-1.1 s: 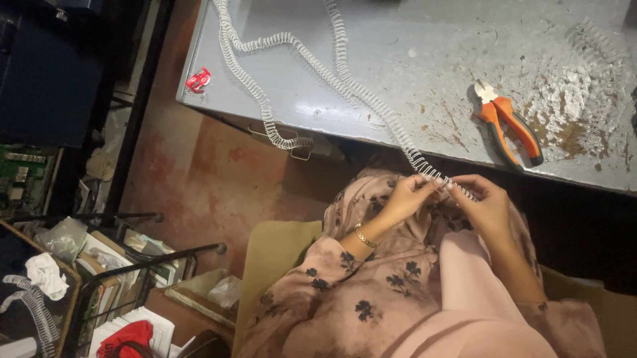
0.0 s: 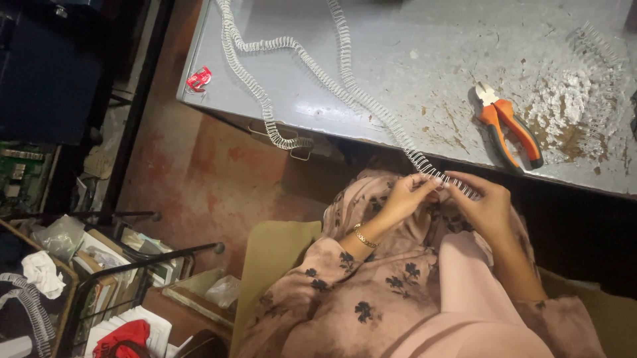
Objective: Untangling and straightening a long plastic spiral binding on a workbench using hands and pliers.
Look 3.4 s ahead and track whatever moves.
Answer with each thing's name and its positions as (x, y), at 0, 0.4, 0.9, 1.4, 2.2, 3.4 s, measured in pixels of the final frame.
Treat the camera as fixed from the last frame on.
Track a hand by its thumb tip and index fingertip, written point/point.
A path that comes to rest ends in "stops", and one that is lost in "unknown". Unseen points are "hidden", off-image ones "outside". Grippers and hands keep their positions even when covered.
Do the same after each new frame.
long white spiral binding: (378, 108) (380, 113) (380, 116) (379, 118) (376, 126) (374, 131)
orange-handled pliers: (506, 123) (506, 123) (506, 123) (506, 123) (499, 119) (472, 224)
left hand: (439, 178)/(438, 180) (442, 182)/(448, 186) (446, 188)/(442, 181) (446, 189)/(445, 187) (450, 187)/(449, 186) (454, 169)/(454, 173)
right hand: (447, 189)/(448, 173) (457, 188)/(454, 181) (457, 190)/(453, 174) (454, 190)/(452, 181) (481, 143)/(502, 122) (470, 226)/(470, 220)

